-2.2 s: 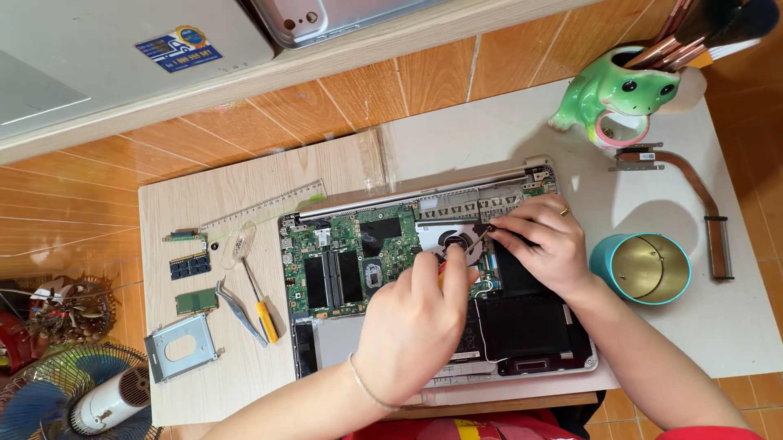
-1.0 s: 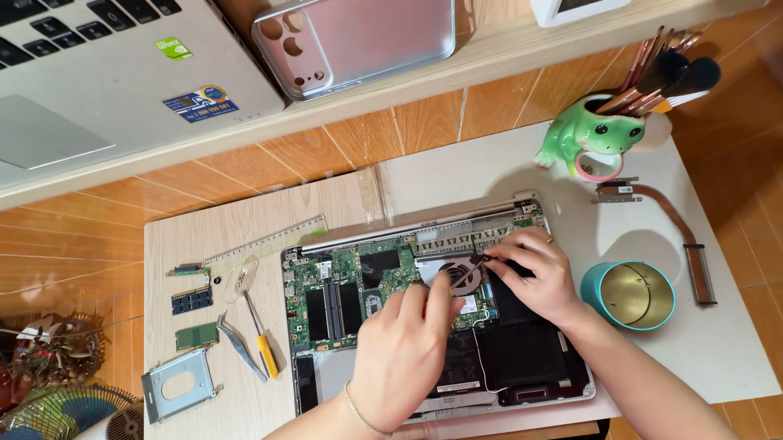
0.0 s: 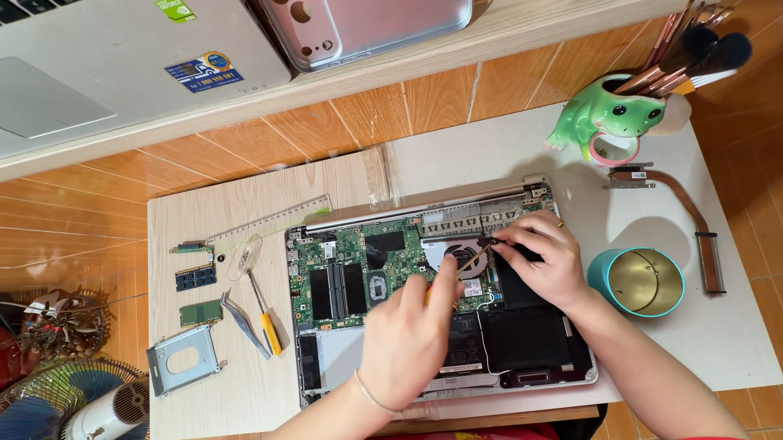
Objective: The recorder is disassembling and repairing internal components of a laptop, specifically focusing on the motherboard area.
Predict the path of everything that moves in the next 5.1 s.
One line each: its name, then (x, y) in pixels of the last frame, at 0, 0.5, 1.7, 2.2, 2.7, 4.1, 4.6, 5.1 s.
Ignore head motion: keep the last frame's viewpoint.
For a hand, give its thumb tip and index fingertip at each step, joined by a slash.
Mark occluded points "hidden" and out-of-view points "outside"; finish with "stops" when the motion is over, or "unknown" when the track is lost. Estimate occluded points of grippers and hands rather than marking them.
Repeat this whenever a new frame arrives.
yellow and red screwdriver: (445, 281) (436, 280) (413, 250) (419, 251) (422, 257) (421, 238) (416, 236) (446, 226)
laptop cooling fan: (456, 255) (457, 254) (455, 259) (446, 275) (447, 281) (465, 248) (455, 253) (465, 255)
left hand: (452, 305)/(454, 264) (427, 280)/(424, 261) (428, 256)/(425, 248) (429, 261)/(434, 243) (431, 269)/(435, 248) (422, 245)/(422, 243) (421, 240)/(411, 234) (444, 245)/(451, 224)
right hand: (497, 246)/(501, 234) (497, 243)/(501, 232) (495, 264)/(493, 254) (473, 319)/(482, 303) (466, 328)/(475, 314) (505, 241)/(502, 229) (493, 239)/(492, 222) (494, 236)/(490, 222)

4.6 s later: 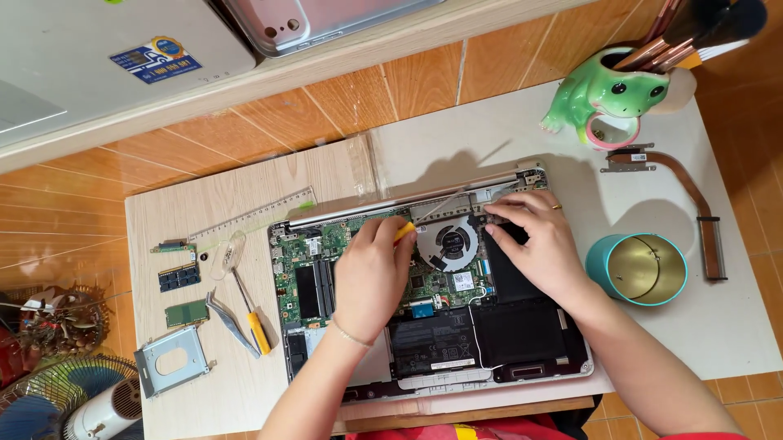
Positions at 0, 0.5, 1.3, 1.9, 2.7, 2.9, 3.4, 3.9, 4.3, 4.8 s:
yellow and red screwdriver: (407, 229) (438, 220) hidden hidden (396, 252) (389, 268) (401, 270) (406, 264) (413, 252) (441, 210)
left hand: (413, 233)/(403, 226) (435, 239)/(442, 217) (489, 247)/(487, 228) (481, 231)/(482, 217) (391, 246)/(391, 242) (381, 260)/(384, 255) (403, 275)/(404, 264) (411, 275)/(410, 257) (414, 260)/(409, 247) (439, 231)/(443, 218)
right hand: (489, 229)/(488, 211) (490, 225)/(486, 211) (497, 231)/(495, 215) (495, 235)/(495, 221) (490, 219)/(491, 214) (495, 214)/(499, 210) (498, 225)/(504, 215) (501, 219)/(507, 209) (509, 219)/(502, 205) (499, 218)/(493, 207)

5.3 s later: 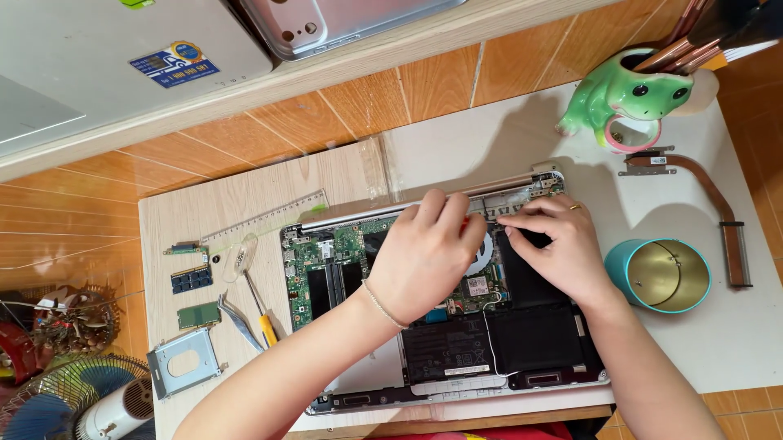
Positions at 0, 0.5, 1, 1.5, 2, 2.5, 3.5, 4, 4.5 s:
yellow and red screwdriver: (466, 221) hidden hidden hidden hidden hidden (405, 253) (414, 251) (428, 228)
left hand: (461, 241)/(460, 229) (509, 231)/(507, 225) (489, 230)/(487, 223) (479, 229)/(475, 217) (489, 241)/(495, 224) (480, 236)/(481, 226) (399, 247)/(391, 224) (416, 256)/(409, 247) (427, 247)/(442, 225)

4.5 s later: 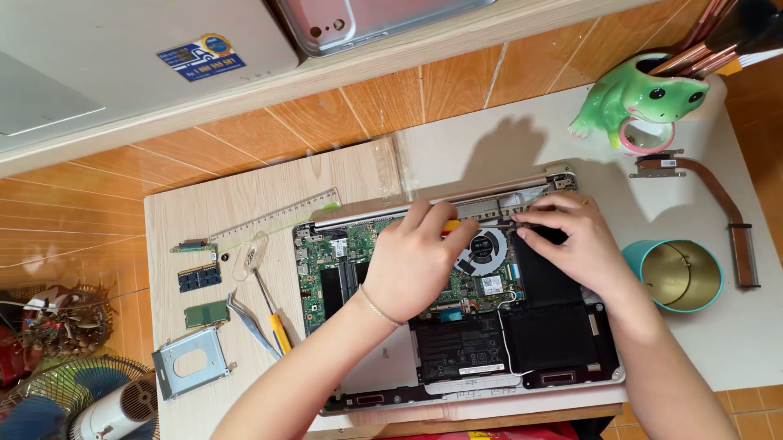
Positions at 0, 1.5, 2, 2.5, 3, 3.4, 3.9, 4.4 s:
left hand: (452, 244)/(468, 222) (506, 216)/(497, 205) (517, 233)/(535, 202) (498, 224)/(504, 202) (506, 220)/(504, 205) (510, 224)/(518, 192) (508, 236)/(524, 211) (445, 230)/(434, 224)
right hand: (521, 235)/(516, 217) (520, 233)/(521, 222) (522, 234)/(521, 218) (519, 231)/(519, 219) (520, 231)/(521, 219) (520, 233)/(517, 216) (517, 230)/(514, 214) (508, 223)/(509, 212)

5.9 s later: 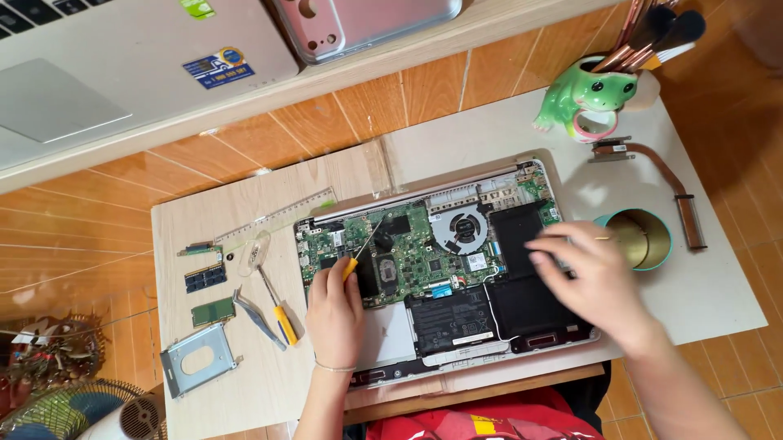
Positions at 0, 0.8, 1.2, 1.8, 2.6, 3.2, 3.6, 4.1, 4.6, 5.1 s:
yellow and red screwdriver: (351, 265) (355, 266) (357, 265) (357, 265) (357, 265) (362, 257) (329, 328) (328, 333) (383, 416) (420, 429)
teal tin can: (635, 240) (635, 240) (635, 240) (635, 240) (635, 240) (635, 240) (635, 240) (640, 242) (529, 324) (507, 343)
left hand: (353, 277)/(348, 259) (363, 272)/(349, 251) (434, 265)/(434, 238) (439, 268)/(439, 236) (431, 269)/(431, 239) (359, 270)/(354, 247) (335, 310)/(325, 308) (333, 342)/(323, 339) (385, 436)/(365, 397) outside/(420, 415)
right hand: (537, 257)/(535, 245) (449, 258)/(437, 224) (452, 261)/(441, 221) (495, 236)/(496, 208) (463, 245)/(458, 225) (457, 251)/(452, 229) (553, 263)/(599, 216) (602, 262)/(696, 225) (504, 358)/(556, 289) (486, 375)/(525, 319)

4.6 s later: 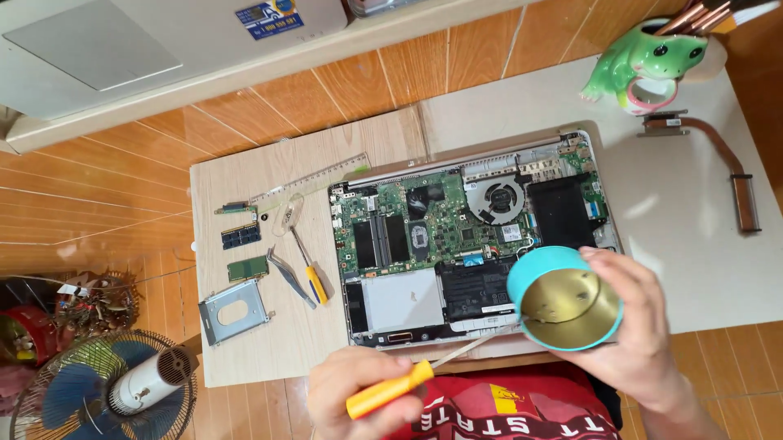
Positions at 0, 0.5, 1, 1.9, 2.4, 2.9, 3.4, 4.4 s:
yellow and red screwdriver: (414, 376) (454, 389) (465, 383) (408, 336) (401, 253) (396, 243) (401, 242) (403, 243)
teal tin can: (564, 299) (540, 317) (536, 324) (614, 254) (655, 210) (653, 197) stops
left hand: (415, 396)/(396, 358) (475, 403)/(455, 375) (489, 389)/(468, 373) (410, 334)/(411, 324) (397, 249)/(400, 249) (392, 238)/(393, 240) (398, 237)/(399, 238) (403, 238)/(401, 240)
right hand: (535, 333)/(599, 263) (515, 348)/(565, 290) (512, 352)/(559, 300) (584, 282)/(650, 223) (626, 239)/(708, 189) (487, 250)/(478, 211) (487, 245)/(473, 216) (487, 247)/(467, 214)

